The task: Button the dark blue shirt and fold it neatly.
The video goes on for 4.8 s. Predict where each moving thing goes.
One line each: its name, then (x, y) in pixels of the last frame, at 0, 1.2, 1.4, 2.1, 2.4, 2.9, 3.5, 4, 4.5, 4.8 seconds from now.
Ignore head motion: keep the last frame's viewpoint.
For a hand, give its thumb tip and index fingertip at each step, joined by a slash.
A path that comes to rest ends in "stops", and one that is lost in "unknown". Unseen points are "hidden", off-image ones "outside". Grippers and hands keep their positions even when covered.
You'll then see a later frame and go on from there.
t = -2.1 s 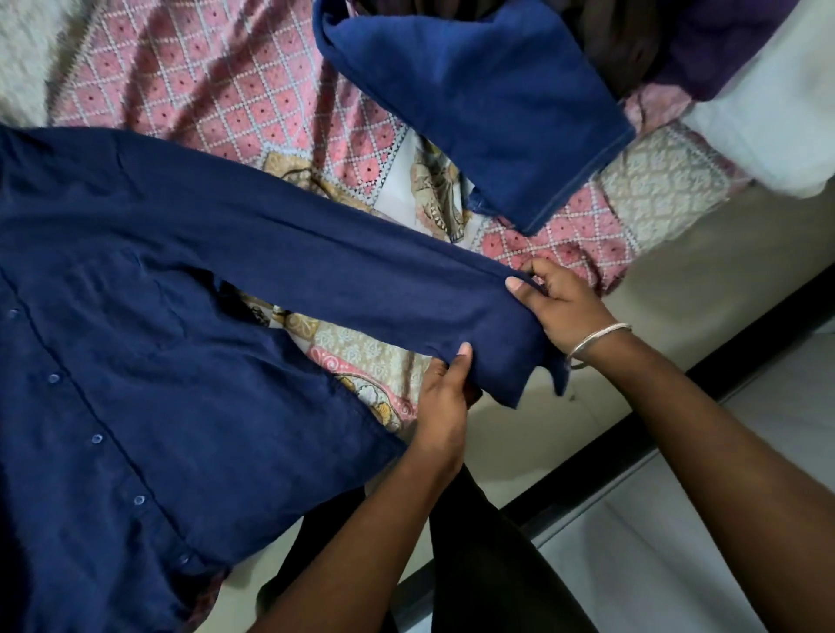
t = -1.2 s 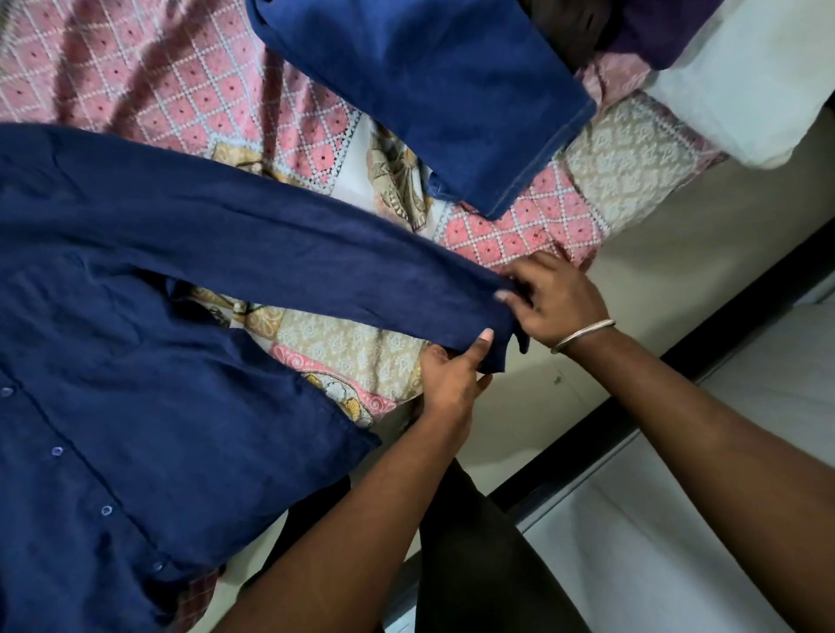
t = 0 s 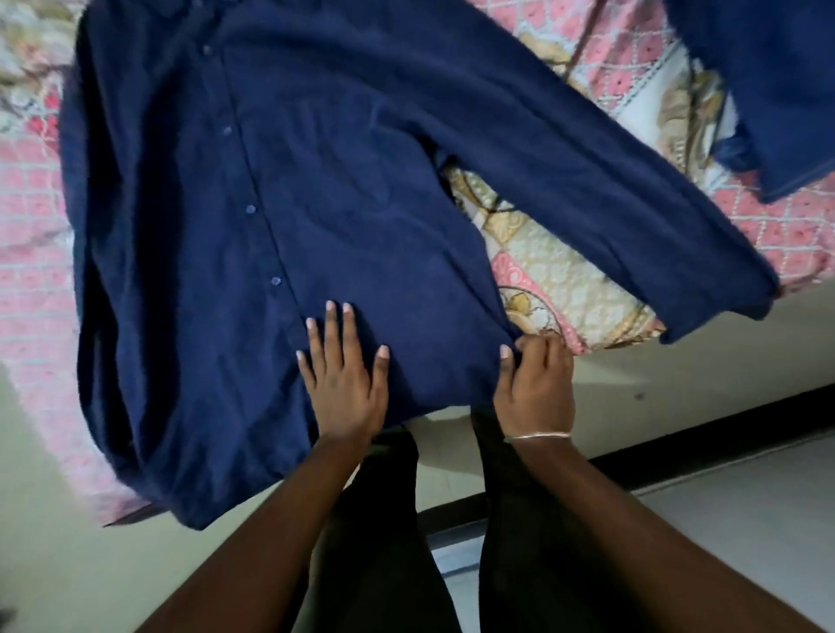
dark blue button-up shirt: (307, 196) (195, 223) (122, 221) (187, 184) (317, 194) (338, 200) (347, 224) (376, 241) (426, 218) (423, 224)
left hand: (380, 346)/(344, 308) outside outside (246, 297)/(220, 282) (427, 311)/(425, 274) (389, 385)/(378, 362) (468, 376)/(483, 365) (418, 235)/(414, 214) (418, 123)/(414, 125) (420, 192)/(436, 180)
right hand: (511, 345)/(521, 353) (219, 346)/(220, 276) (219, 345)/(223, 276) unknown

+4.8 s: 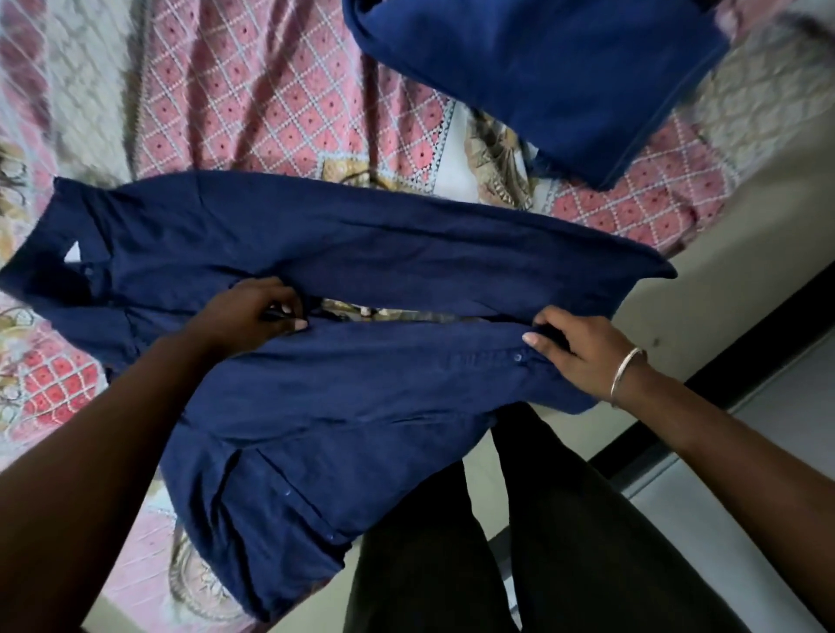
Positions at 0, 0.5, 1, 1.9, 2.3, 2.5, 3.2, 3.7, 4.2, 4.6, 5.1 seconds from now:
dark blue button-up shirt: (300, 372) (291, 373) (302, 331) (326, 301) (283, 311) (276, 307) (287, 325) (285, 330) (284, 337) (287, 341) (296, 336)
left hand: (301, 330)/(302, 321) (280, 314)/(279, 313) (267, 204)/(256, 218) (312, 179)/(302, 184) (165, 200)/(150, 205) (137, 169)/(138, 172) (263, 307)/(273, 300) (264, 310)/(276, 308) (254, 304)/(276, 298) (268, 305)/(274, 301) (312, 325)/(302, 275)
right hand: (529, 338)/(538, 330) (539, 346)/(543, 349) (599, 266)/(611, 295) (407, 246)/(406, 206) (360, 263)/(349, 208) (364, 263)/(355, 204) (362, 258)/(359, 199) (370, 364)/(400, 334) (433, 417)/(448, 394) (280, 370)/(295, 367) (368, 407)/(383, 388)

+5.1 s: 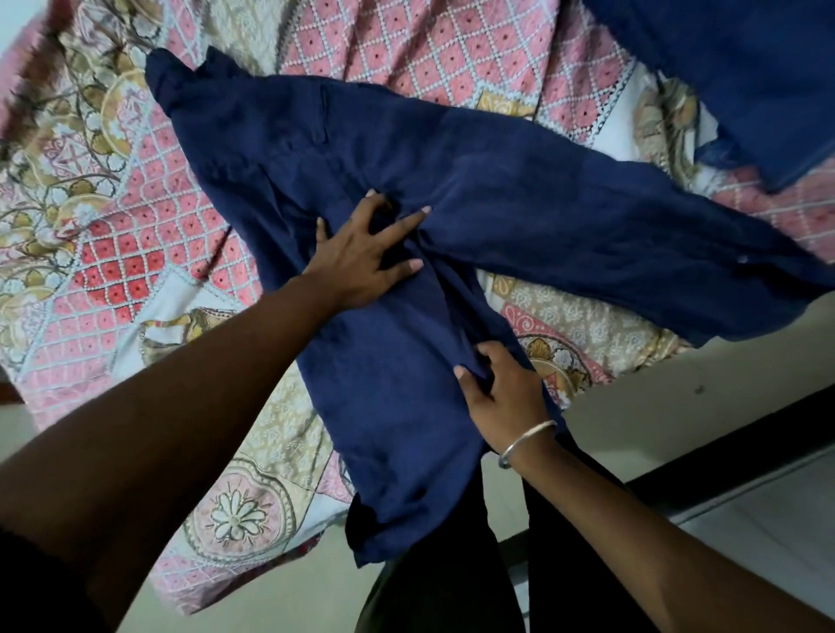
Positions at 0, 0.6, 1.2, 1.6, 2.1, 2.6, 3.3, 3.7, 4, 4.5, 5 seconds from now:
dark blue button-up shirt: (398, 268) (389, 263) (385, 266) (380, 272) (393, 281) (398, 282) (373, 279) (378, 256) (365, 255) (379, 243) (395, 235)
left hand: (418, 261)/(420, 206) (337, 366)/(287, 363) (385, 426)/(384, 427) (377, 451)/(386, 453) (405, 509)/(412, 512) (429, 505)/(401, 481) (345, 433)/(340, 417) (352, 330)/(302, 310) (345, 302)/(306, 269) (361, 272)/(303, 232) (450, 185)/(442, 162)
right hand: (458, 361)/(472, 347) (499, 371)/(505, 372) (507, 381)/(531, 372) (494, 378)/(519, 381) (532, 394)/(537, 382) (523, 424)/(527, 419) (465, 308)/(497, 295) (479, 266)/(494, 270) (378, 234)/(385, 208) (413, 204)/(402, 161) (577, 252)/(604, 204)

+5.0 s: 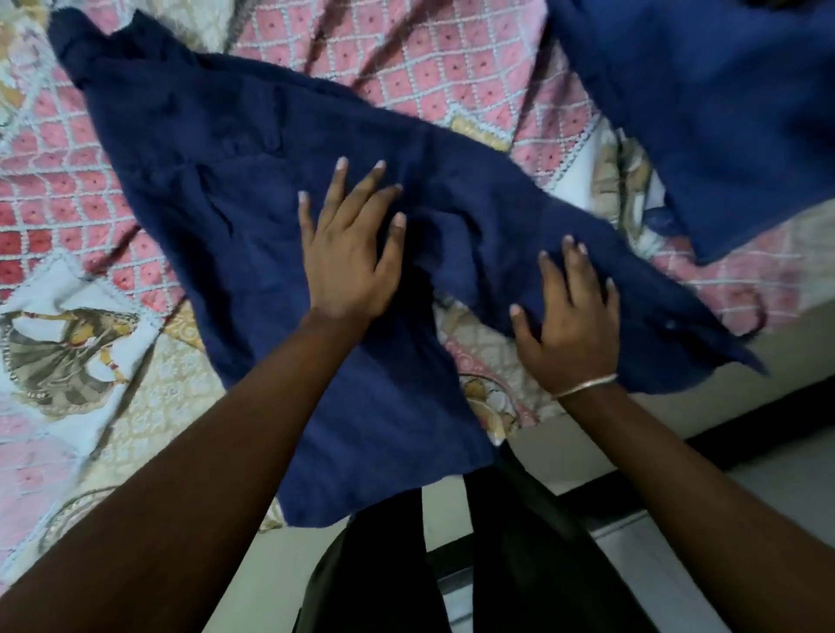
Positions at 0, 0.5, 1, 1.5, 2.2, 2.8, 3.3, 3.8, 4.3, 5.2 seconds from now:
dark blue button-up shirt: (333, 255) (367, 246) (373, 247) (367, 254) (305, 298) (327, 307) (332, 302) (341, 341) (336, 359) (304, 301)
left hand: (398, 212)/(393, 184) (528, 275)/(504, 179) (525, 275)/(501, 183) (525, 272)/(494, 197) (366, 495)/(380, 497) (347, 531)/(347, 518) (349, 525)/(318, 506) (347, 561)/(356, 538) (315, 576)/(294, 549) (255, 454)/(264, 465)
right hand: (520, 298)/(551, 253) (648, 301)/(683, 282) (709, 311)/(693, 307) (680, 330)/(702, 337) (360, 528)/(347, 496) (394, 526)/(405, 527) (437, 472)/(496, 439) (457, 481)/(459, 470) (479, 463)/(493, 438) (426, 362)/(447, 369)

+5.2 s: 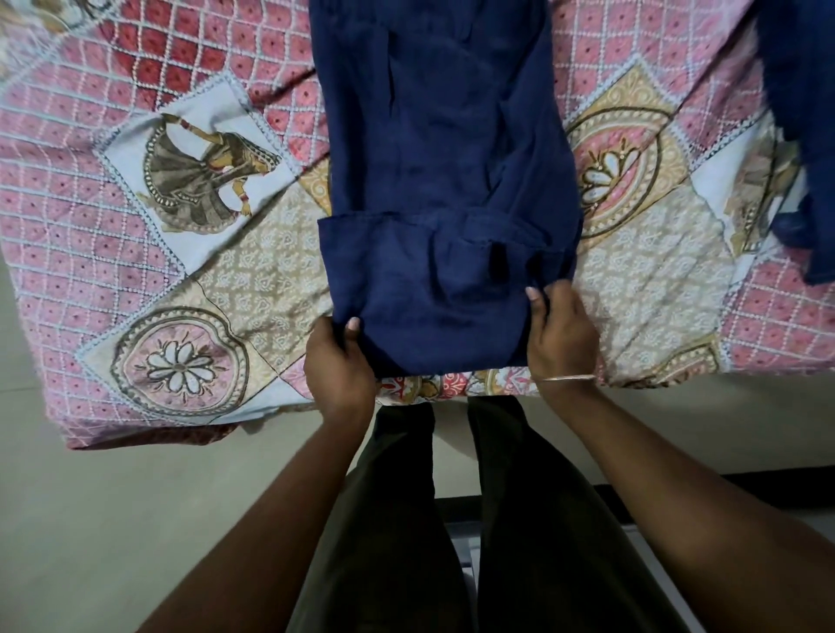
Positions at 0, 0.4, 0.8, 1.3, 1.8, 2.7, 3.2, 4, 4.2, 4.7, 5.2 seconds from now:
dark blue button-up shirt: (446, 189) (445, 176) (465, 134) (441, 57) (427, 62) (439, 60) (447, 45) (448, 55) (445, 54) (444, 69) (444, 74)
left hand: (346, 319)/(348, 334) (362, 302)/(365, 311) (347, 281)/(329, 245) (343, 77)/(338, 90) (326, 127)/(320, 132) (504, 40)/(487, 67) (501, 34)/(493, 63) (514, 24)/(498, 51) (385, 65)/(348, 64) (357, 111)/(354, 136) (295, 113)/(322, 114)
right hand: (541, 280)/(547, 299) (546, 283)/(554, 301) (602, 260)/(604, 234) (590, 56)/(600, 57) (569, 65)/(571, 82) (547, 60)/(548, 83) (533, 51)/(542, 94) (555, 72)/(582, 96) (535, 82)/(570, 120) (529, 81)/(551, 102) (599, 18)/(611, 50)

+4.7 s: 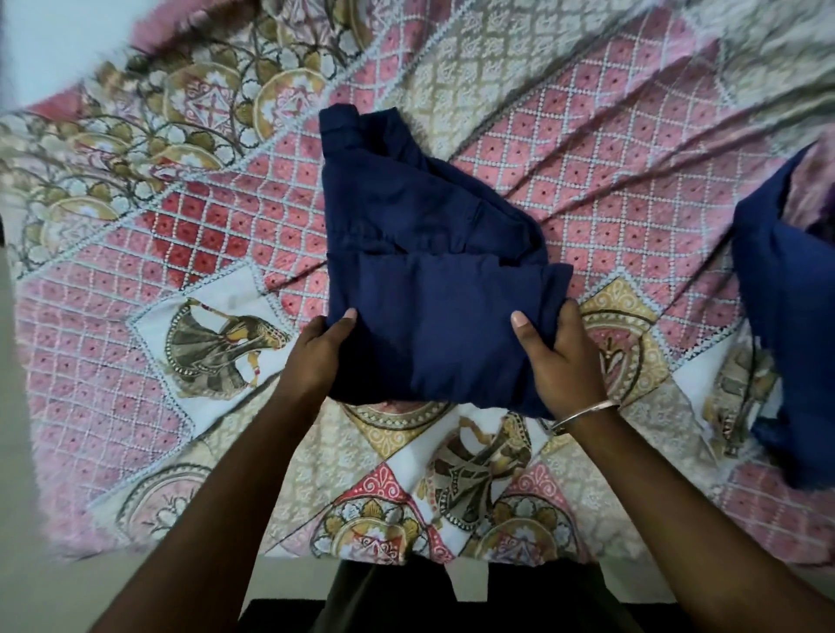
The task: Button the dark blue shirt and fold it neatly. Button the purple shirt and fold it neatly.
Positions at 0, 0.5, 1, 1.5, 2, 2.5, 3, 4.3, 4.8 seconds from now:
dark blue button-up shirt: (437, 281) (431, 315) (416, 269) (401, 272) (396, 275) (569, 320) outside (665, 57) (683, 56)
left hand: (356, 310)/(353, 318) (298, 323)/(321, 333) (315, 251)/(310, 266) (291, 224)/(303, 226) (329, 218)/(349, 226) (502, 218)/(523, 237) (722, 207)/(735, 239) outside/(556, 43) outside/(555, 40)
right hand: (511, 313)/(534, 315) (573, 281)/(578, 334) (511, 221)/(518, 229) (492, 208)/(486, 232) (462, 247)/(484, 235) (683, 325)/(677, 290) outside (779, 4)/outside (782, 49)/(822, 30)

